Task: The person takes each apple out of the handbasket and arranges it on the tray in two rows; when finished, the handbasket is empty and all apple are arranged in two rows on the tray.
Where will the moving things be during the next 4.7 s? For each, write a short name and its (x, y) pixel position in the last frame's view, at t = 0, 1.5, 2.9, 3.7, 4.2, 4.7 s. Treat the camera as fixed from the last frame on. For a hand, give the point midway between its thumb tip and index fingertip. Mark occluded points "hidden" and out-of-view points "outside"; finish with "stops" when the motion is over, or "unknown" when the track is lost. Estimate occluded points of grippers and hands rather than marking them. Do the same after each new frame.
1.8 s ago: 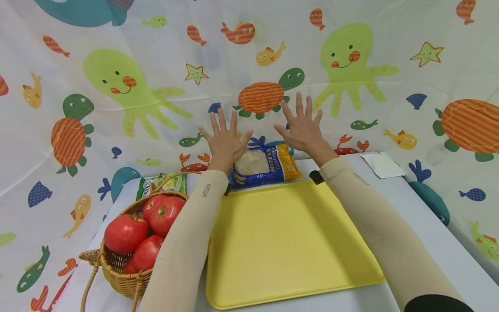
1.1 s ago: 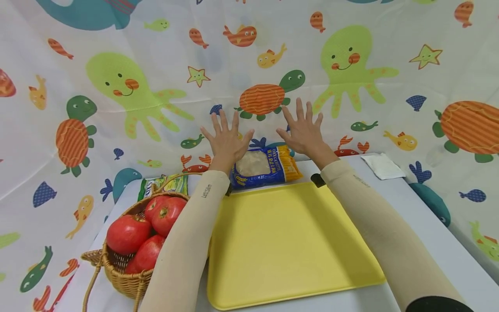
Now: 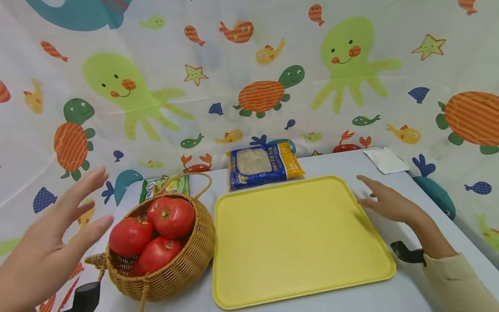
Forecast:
wicker handbasket: (160, 249) (160, 249) (171, 250) stops
yellow tray: (296, 237) (295, 237) (307, 239) stops
left hand: (106, 198) (111, 233) (123, 236) (128, 237) stops
right hand: (352, 188) (353, 204) (350, 195) (176, 210) (174, 219) (172, 222)

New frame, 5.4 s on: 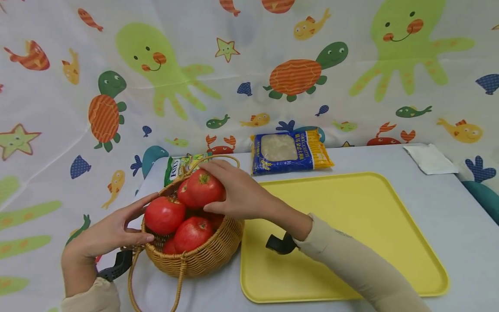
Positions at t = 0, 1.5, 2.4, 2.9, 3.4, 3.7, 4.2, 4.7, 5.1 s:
red apple: (204, 189) (256, 193) stops
right hand: (197, 187) (248, 194) (246, 187) (194, 182) (162, 210) (159, 221) (150, 212) stops

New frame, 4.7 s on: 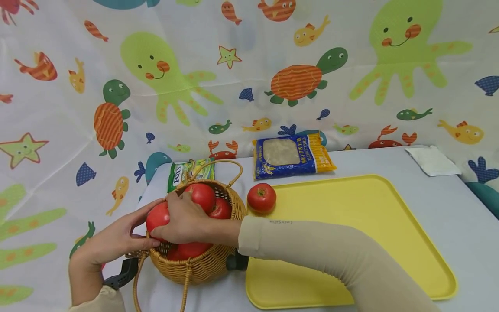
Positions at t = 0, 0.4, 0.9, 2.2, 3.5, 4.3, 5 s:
red apple: (164, 220) (163, 219) (166, 216) (300, 184) (296, 191) stops
right hand: (155, 218) (152, 217) (154, 215) (295, 182) (289, 192) (289, 191) (244, 183)

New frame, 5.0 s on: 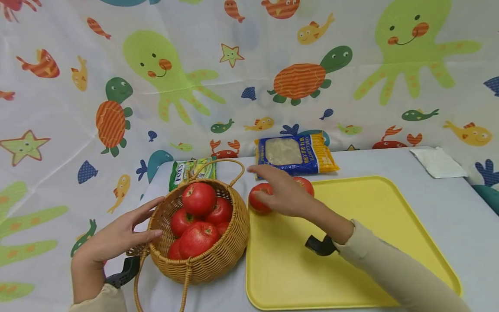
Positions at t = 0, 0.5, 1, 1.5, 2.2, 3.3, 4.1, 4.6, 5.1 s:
red apple: (199, 239) (197, 239) (197, 240) (196, 238) (198, 234) (193, 223) (300, 173) (347, 176) (338, 185)
right hand: (246, 183) (171, 245) (174, 251) (180, 248) (185, 237) (184, 223) (292, 171) (342, 170) (333, 182)

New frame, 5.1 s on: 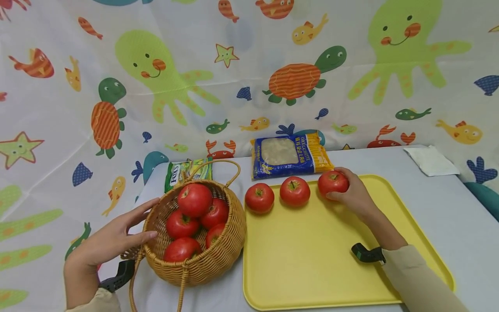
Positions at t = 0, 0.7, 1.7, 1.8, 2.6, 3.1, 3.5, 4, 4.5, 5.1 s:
red apple: (195, 200) (195, 200) (195, 200) (195, 200) hidden hidden hidden (202, 192) (210, 197) (202, 208)
right hand: (328, 181) (327, 182) (314, 163) (297, 161) (174, 212) (175, 212) (179, 210) (187, 219) (191, 217) (189, 212)

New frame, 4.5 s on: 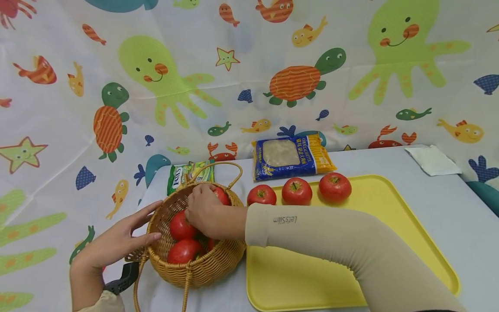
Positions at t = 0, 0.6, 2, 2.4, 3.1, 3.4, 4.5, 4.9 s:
red apple: (213, 198) (205, 210) (363, 158) (380, 161) (374, 178) (372, 179) stops
right hand: (194, 219) (192, 214) (357, 151) (374, 152) (368, 170) (367, 171) (367, 175) (347, 160)

